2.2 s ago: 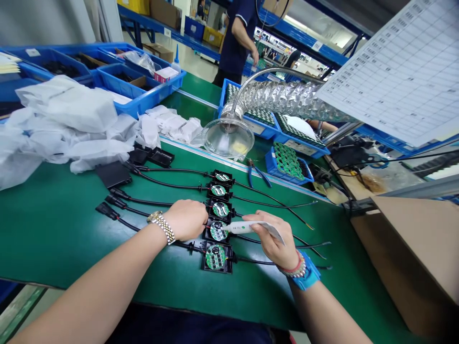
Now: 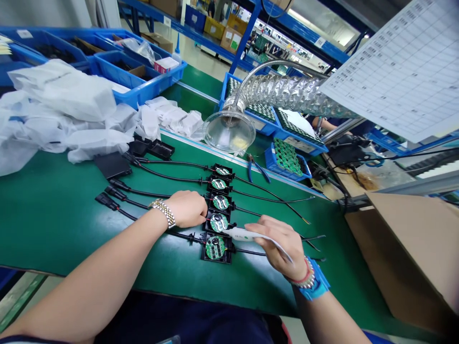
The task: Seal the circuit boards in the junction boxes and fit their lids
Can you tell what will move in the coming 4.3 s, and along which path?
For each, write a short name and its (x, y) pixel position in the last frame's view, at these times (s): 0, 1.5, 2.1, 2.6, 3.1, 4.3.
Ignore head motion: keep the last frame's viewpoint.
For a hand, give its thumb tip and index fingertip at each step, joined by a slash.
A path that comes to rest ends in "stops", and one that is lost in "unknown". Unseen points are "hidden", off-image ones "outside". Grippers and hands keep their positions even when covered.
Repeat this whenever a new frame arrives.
white sealant tube: (254, 237) (256, 264) (244, 255) (251, 268) (253, 282) (259, 168)
left hand: (206, 218)/(200, 223) (201, 233)/(201, 218) (201, 234)/(202, 219) (201, 234)/(202, 219) (201, 234)/(203, 218) (199, 230)/(201, 218)
right hand: (256, 239)/(244, 230) (262, 272)/(245, 254) (249, 262)/(235, 246) (252, 277)/(235, 257) (252, 291)/(236, 268) (267, 167)/(262, 168)

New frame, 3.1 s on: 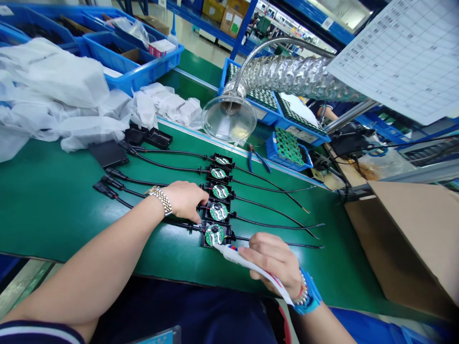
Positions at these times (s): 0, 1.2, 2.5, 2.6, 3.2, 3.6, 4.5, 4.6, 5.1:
white sealant tube: (252, 267) (259, 159) (267, 166) stops
black junction box with circuit board and cables: (215, 236) (215, 236) (233, 261) (233, 261) (225, 254) (221, 253) (216, 252) (216, 253) (218, 249)
left hand: (201, 223)/(202, 208) (198, 219)/(200, 207) (221, 252)/(214, 256) (221, 251)/(215, 253) (216, 277)/(218, 262) (213, 275)/(217, 262) (210, 274)/(216, 262) stops
right hand: (251, 275)/(235, 253) (267, 157)/(262, 158) (267, 261)/(256, 255) (272, 272)/(259, 265) (253, 288)/(241, 276) (245, 252)/(237, 249) (237, 253)/(233, 254) (238, 257)/(230, 250) (224, 268)/(217, 252)

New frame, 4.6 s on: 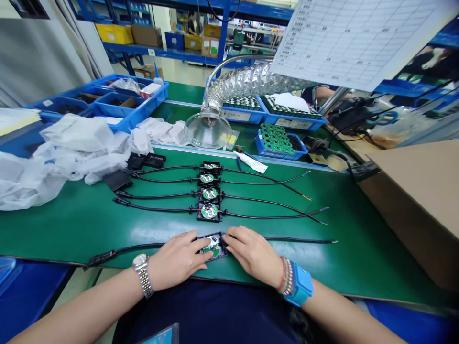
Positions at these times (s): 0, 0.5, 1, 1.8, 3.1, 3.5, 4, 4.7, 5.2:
black junction box with circuit board and cables: (210, 247) (212, 244) (211, 246) (211, 247) (213, 247) (222, 266) stops
black junction box with circuit board and cables: (209, 211) (209, 211) (209, 211) (209, 211) (209, 211) (209, 211) (214, 222) stops
left hand: (205, 266)/(212, 256) (205, 263)/(209, 256) (188, 242)/(191, 240) (192, 251)/(193, 254) (211, 262)/(217, 246) (216, 273)/(221, 250) (199, 232)/(198, 226) (210, 219)/(207, 223) (208, 239)/(214, 231)
right hand: (229, 249)/(223, 244) (217, 259)/(211, 247) (215, 257)/(208, 247) (210, 258)/(202, 247) (231, 244)/(225, 247) (242, 252)/(234, 248) (236, 217)/(232, 219) (234, 232)/(228, 228) (233, 228)/(229, 230)

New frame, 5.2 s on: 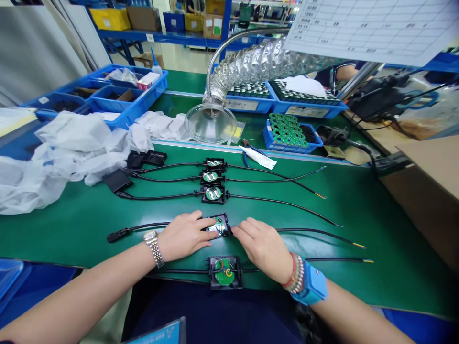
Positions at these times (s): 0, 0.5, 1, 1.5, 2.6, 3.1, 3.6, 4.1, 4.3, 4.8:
left hand: (211, 244)/(217, 235) (211, 244)/(218, 235) (211, 244)/(217, 235) (210, 242)/(216, 235) (200, 223)/(201, 226) (199, 228)/(199, 232) (198, 228)/(199, 225) (199, 225)/(200, 226) (204, 237)/(216, 222) (201, 237)/(210, 229)
right hand: (238, 233)/(234, 234) (235, 224)/(236, 230) (235, 225)/(230, 223) (223, 239)/(217, 228) (219, 239)/(213, 231) (217, 239)/(208, 227) (236, 229)/(229, 220) (234, 227)/(229, 228) (236, 229)/(229, 224) (246, 239)/(238, 237)

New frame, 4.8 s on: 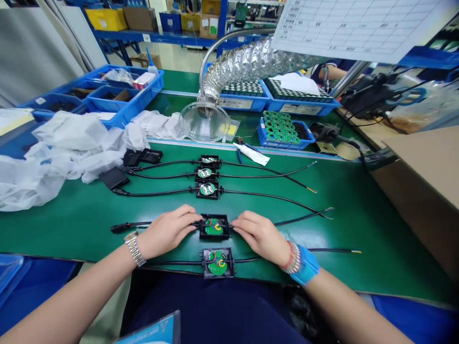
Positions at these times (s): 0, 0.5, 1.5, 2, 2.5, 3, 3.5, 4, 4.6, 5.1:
black junction box with circuit board and cables: (214, 227) (218, 263) stops
black junction box with circuit board and cables: (208, 190) (208, 191) (211, 210) stops
left hand: (194, 230)/(203, 223) (191, 194)/(195, 187) (205, 204)/(203, 209) (206, 227)/(211, 219) (207, 227)/(210, 220) (207, 226)/(212, 219) (206, 227)/(211, 219) (206, 227)/(211, 220) (200, 224)/(208, 215) (196, 207)/(196, 213)
right hand: (237, 231)/(230, 230) (233, 200)/(228, 192) (227, 219)/(224, 217) (227, 221)/(219, 217) (223, 215)/(217, 213) (233, 209)/(228, 210) (229, 212)/(227, 214) (225, 213)/(218, 210) (212, 223)/(209, 213) (212, 223)/(208, 216)

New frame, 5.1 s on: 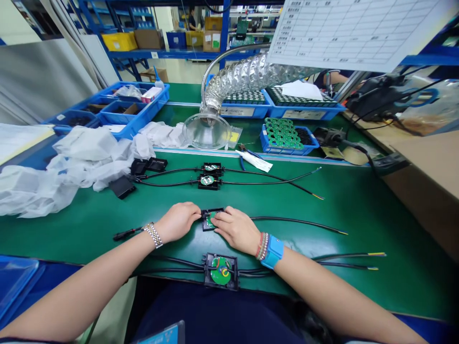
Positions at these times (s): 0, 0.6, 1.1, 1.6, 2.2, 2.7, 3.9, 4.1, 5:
black junction box with circuit board and cables: (213, 220) (212, 219) (215, 219) (215, 218) (215, 224) (222, 247) stops
black junction box with circuit board and cables: (209, 182) (209, 182) (209, 182) (209, 182) (209, 182) (208, 182) (213, 209) stops
left hand: (199, 215)/(199, 220) (197, 223)/(197, 224) (213, 231)/(221, 219) (212, 231)/(220, 217) (212, 236)/(218, 224) (194, 187)/(200, 180) (213, 200)/(210, 203) (213, 217)/(213, 214) (208, 222)/(212, 216)
right hand: (215, 231)/(211, 223) (211, 231)/(205, 220) (231, 219)/(226, 219) (232, 220)/(225, 220) (235, 228)/(228, 227) (233, 192)/(227, 187) (226, 218)/(227, 217) (226, 219)/(227, 220) (229, 206)/(226, 208)

